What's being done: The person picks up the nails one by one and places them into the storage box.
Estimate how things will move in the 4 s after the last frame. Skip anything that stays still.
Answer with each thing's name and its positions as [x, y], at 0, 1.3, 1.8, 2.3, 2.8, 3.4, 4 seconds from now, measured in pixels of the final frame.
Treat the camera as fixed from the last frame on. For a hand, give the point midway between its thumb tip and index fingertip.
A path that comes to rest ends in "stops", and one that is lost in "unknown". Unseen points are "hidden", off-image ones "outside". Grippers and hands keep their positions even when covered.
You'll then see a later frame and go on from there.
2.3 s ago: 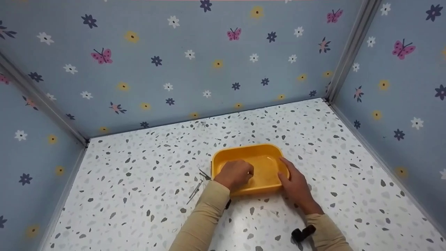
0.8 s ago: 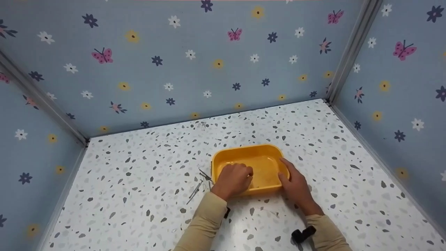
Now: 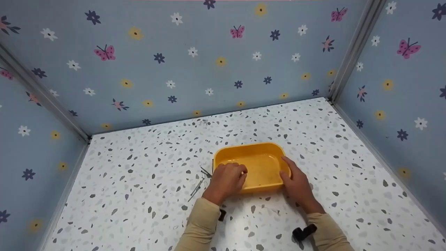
left hand: [240, 169] [211, 166] [203, 171] [202, 175] [201, 178] [197, 178] [198, 181]

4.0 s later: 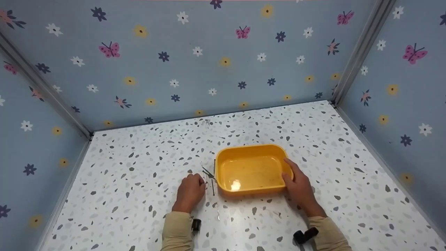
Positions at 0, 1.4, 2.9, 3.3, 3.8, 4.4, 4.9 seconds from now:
thin metal nail: hidden [201, 176] [223, 167] [232, 166] hidden hidden hidden
left hand: [199, 181] [198, 173] [212, 159] [225, 156] [235, 153] [240, 158] [243, 159]

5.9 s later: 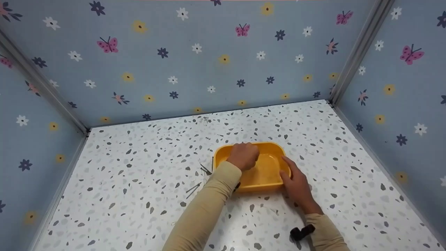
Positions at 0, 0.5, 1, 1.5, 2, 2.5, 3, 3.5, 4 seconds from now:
thin metal nail: hidden [255, 172] [245, 180] [230, 182] [234, 181] stops
left hand: [249, 156] [249, 158] [244, 161] [234, 162] [217, 156] [205, 160] [201, 171] [201, 177] [198, 181]

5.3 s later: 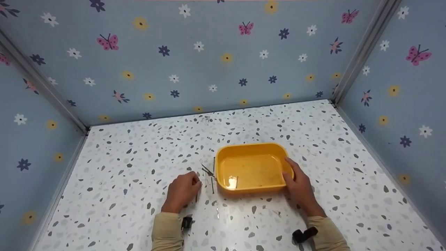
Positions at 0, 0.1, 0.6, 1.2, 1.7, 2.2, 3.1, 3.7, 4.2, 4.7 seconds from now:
thin metal nail: [197, 197] [196, 196] [200, 188] [203, 177] [207, 174] [207, 169] [219, 163] [244, 164] [238, 172] [251, 175]
left hand: [195, 180] [195, 178] [197, 172] [197, 170] [197, 170] [195, 166] [207, 161] [233, 158] [233, 157] [247, 163]

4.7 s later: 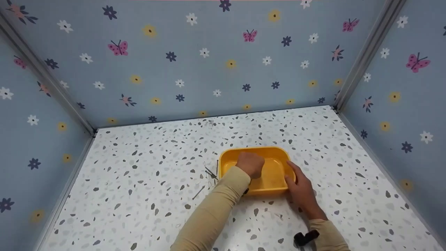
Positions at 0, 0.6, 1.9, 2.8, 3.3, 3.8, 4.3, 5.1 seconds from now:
thin metal nail: [254, 178] [270, 181] [262, 179] stops
left hand: [250, 166] [262, 172] [249, 168] [225, 161] [212, 165] [207, 174] [206, 180] [199, 184]

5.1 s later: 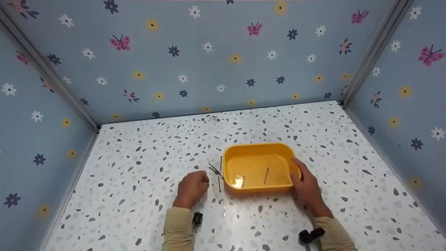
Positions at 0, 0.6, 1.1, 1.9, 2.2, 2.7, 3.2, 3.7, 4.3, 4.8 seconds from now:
thin metal nail: hidden hidden hidden [206, 179] [206, 180] [209, 185] [213, 174] [214, 168] stops
left hand: [202, 180] [201, 184] [200, 184] [205, 177] [206, 175] [205, 172] [202, 166] [203, 166] [208, 167] [207, 166]

